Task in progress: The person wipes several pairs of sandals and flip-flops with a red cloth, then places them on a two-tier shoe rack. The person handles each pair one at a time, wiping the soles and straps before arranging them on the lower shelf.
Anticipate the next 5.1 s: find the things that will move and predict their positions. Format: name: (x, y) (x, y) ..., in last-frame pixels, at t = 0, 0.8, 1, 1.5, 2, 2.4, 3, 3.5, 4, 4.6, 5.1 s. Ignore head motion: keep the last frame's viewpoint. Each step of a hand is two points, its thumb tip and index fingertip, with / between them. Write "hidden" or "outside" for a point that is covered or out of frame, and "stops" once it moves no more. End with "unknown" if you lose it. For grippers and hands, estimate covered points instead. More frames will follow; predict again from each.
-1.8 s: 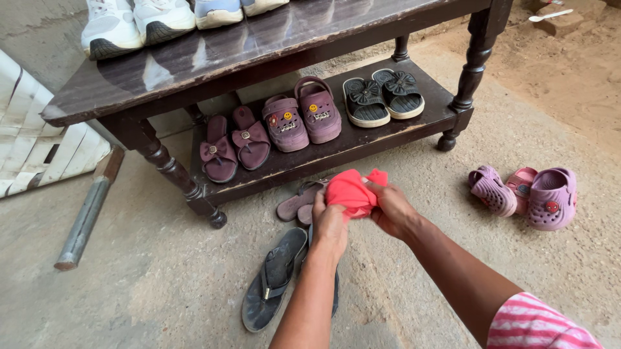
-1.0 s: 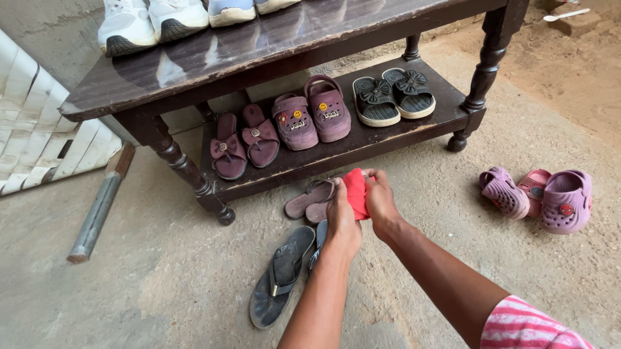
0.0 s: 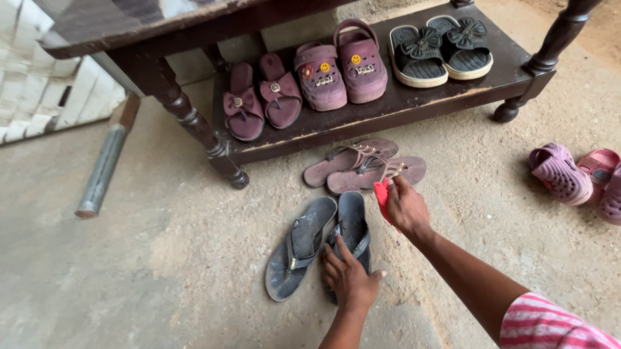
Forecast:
red cloth: (382, 199) (363, 218) (369, 204) (377, 203) (374, 208) (367, 200) (373, 202) (396, 230) (346, 242) (392, 203) (361, 229)
dark grey flip-flop: (351, 238) (355, 237) (358, 234) (357, 229) (361, 228) (358, 229) (359, 230) (358, 235) (352, 244) (358, 236) (357, 241)
left hand: (382, 274)/(333, 238) (366, 261)/(335, 231) (369, 261)/(334, 231) (374, 264)/(336, 220) (379, 261)/(338, 219) (377, 263)/(337, 220) (377, 264)/(339, 220) (376, 267)/(334, 223) (367, 272)/(329, 237) (368, 271)/(331, 238) (368, 271)/(333, 240)
right hand: (388, 181)/(390, 182) (378, 224)/(360, 215) (380, 209)/(367, 198) (386, 206)/(377, 194) (390, 206)/(372, 198) (381, 205)/(366, 193) (386, 202)/(373, 191) (400, 226)/(391, 226) (360, 243)/(342, 241) (406, 205)/(390, 198) (379, 231)/(353, 230)

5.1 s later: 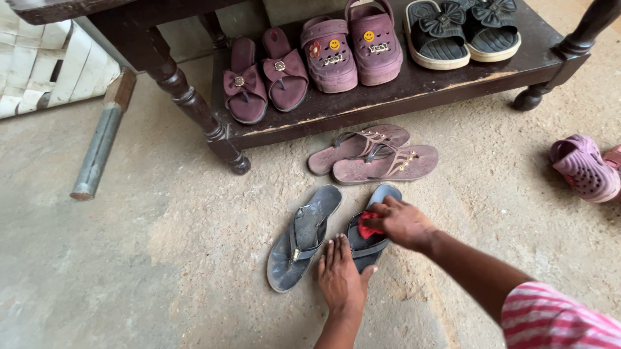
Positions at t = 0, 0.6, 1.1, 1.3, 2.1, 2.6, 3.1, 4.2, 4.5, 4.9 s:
red cloth: (369, 225) (344, 237) (348, 230) (374, 211) (386, 224) (379, 262) (383, 244) (395, 245) (377, 243) (377, 237)
dark grey flip-flop: (367, 240) (369, 245) (368, 248) (368, 241) (359, 235) (360, 233) (363, 221) (364, 254) (361, 250) (363, 248)
left hand: (375, 269)/(339, 235) (376, 269)/(345, 240) (377, 271)/(345, 245) (376, 270)/(343, 245) (360, 255)/(350, 253) (359, 258)/(331, 234) (363, 244)/(350, 230) (352, 265)/(347, 237) (371, 286)/(342, 239) (370, 288)/(347, 252)
right hand: (389, 228)/(361, 226) (358, 242)/(339, 235) (368, 232)/(342, 226) (388, 218)/(366, 210) (388, 231)/(390, 211) (392, 271)/(374, 262) (393, 254)/(382, 231) (405, 252)/(387, 233) (385, 253)/(373, 236) (393, 250)/(372, 246)

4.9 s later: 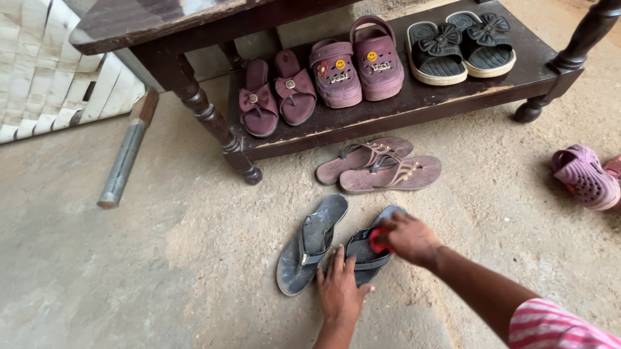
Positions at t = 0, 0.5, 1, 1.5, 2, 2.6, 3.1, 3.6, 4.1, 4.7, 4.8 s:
red cloth: (378, 240) (370, 239) (427, 211) (423, 206) (433, 211) (333, 227) (298, 253) (299, 249) (326, 202) (313, 210) (324, 201)
dark grey flip-flop: (367, 252) (365, 254) (369, 247) (404, 240) (447, 250) (453, 241) stops
dark grey flip-flop: (310, 244) (310, 244) (310, 244) (310, 244) (310, 244) (320, 235) (305, 238) stops
left hand: (372, 288)/(351, 255) (372, 293)/(350, 256) (372, 294)/(346, 260) (413, 279)/(385, 245) (454, 280)/(427, 241) (319, 269)/(304, 243) (303, 269)/(283, 240) (304, 275)/(278, 234) (302, 271)/(275, 234) (304, 267)/(275, 232) (303, 266)/(275, 232)
right hand: (393, 252)/(375, 249) (381, 249)/(355, 239) (431, 218)/(419, 213) (434, 215)/(420, 201) (440, 218)/(430, 205) (340, 237)/(331, 223) (299, 257)/(294, 245) (299, 253)/(295, 241) (328, 200)/(329, 195) (317, 217)/(312, 204) (325, 207)/(327, 195)

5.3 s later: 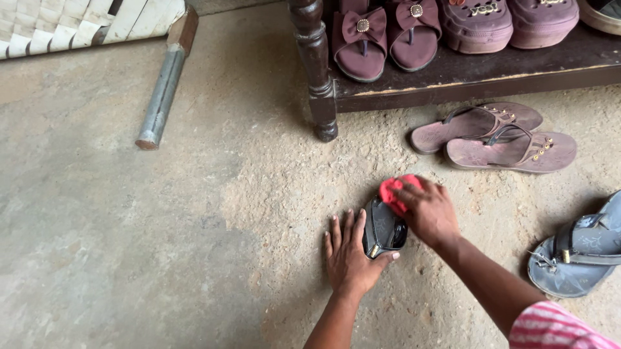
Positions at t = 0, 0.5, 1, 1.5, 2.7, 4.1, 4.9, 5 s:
red cloth: (396, 193) (393, 214) (379, 210) (392, 225) (378, 202) (381, 230) (362, 209) (365, 221)
dark grey flip-flop: (382, 230) (382, 226) (375, 228) (376, 224) (372, 227) (345, 205) (339, 218) (338, 222)
left hand: (399, 258)/(358, 210) (396, 257)/(352, 210) (383, 253)/(345, 215) (379, 250)/(342, 213) (382, 250)/(339, 215) (336, 199)/(326, 165) (312, 194)/(312, 173) (322, 193)/(321, 178)
right hand: (400, 208)/(392, 188) (413, 231)/(390, 211) (379, 226)/(374, 212) (410, 213)/(386, 230) (373, 213)/(370, 189) (382, 213)/(381, 194) (364, 201)/(359, 190) (367, 205)/(360, 193)

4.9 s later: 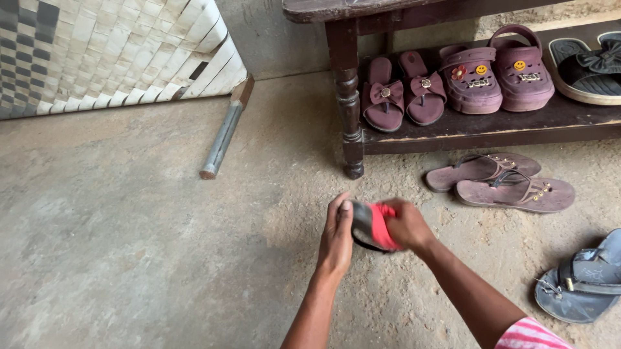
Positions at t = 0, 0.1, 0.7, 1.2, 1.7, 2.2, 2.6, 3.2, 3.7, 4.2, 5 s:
red cloth: (382, 227) (385, 237) (369, 189) (390, 242) (356, 200) (354, 218) (382, 229) (351, 218) (354, 233) (391, 231) (408, 244)
dark grey flip-flop: (364, 227) (363, 230) (379, 237) (363, 230) (354, 229) (346, 235) (359, 241) (356, 244) (343, 248) (354, 251) (358, 260)
left hand: (345, 205)/(344, 193) (353, 203)/(350, 196) (364, 205)/(373, 207) (336, 206)/(346, 206) (333, 205)/(340, 193) (326, 208)/(331, 204) (330, 216)/(328, 210) (333, 217)/(331, 213) (321, 229)/(318, 226) (335, 249)/(318, 234) (329, 280)/(315, 259)
right hand: (384, 220)/(380, 212) (386, 223)/(381, 214) (373, 198)/(365, 183) (402, 240)/(386, 227) (357, 216)/(355, 196) (362, 230)/(357, 207) (388, 238)/(379, 216) (359, 237)/(351, 213) (363, 250)/(354, 229) (397, 243)/(388, 226) (410, 253)/(403, 236)

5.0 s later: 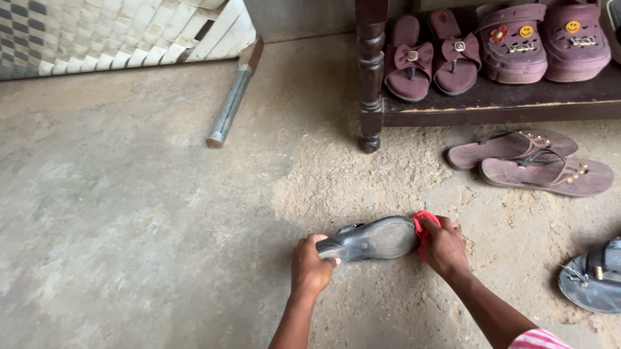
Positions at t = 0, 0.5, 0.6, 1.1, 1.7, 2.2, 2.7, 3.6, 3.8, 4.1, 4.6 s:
red cloth: (424, 226) (361, 221) (361, 221) (396, 211) (363, 217) (376, 208) (364, 212) (393, 205) (399, 204) (364, 211) (417, 211)
dark grey flip-flop: (369, 240) (360, 233) (360, 232) (363, 233) (358, 235) (359, 233) (358, 239) (361, 232) (363, 231) (355, 236) (362, 219)
left hand: (338, 260)/(323, 237) (354, 258)/(337, 232) (356, 257)/(342, 228) (354, 261)/(349, 233) (354, 258)/(348, 234) (354, 257)/(346, 232) (353, 258)/(343, 231) (355, 256)/(334, 228) (355, 256)/(334, 226) (356, 258)/(335, 227) (348, 244)/(338, 211)
right hand: (426, 235)/(418, 217) (366, 247)/(351, 223) (365, 245)/(352, 224) (402, 218)/(380, 204) (357, 232)/(351, 215) (376, 222)/(369, 206) (370, 229)/(361, 208) (389, 214)/(392, 195) (397, 225)/(396, 199) (370, 228)/(358, 209) (421, 210)/(417, 193)

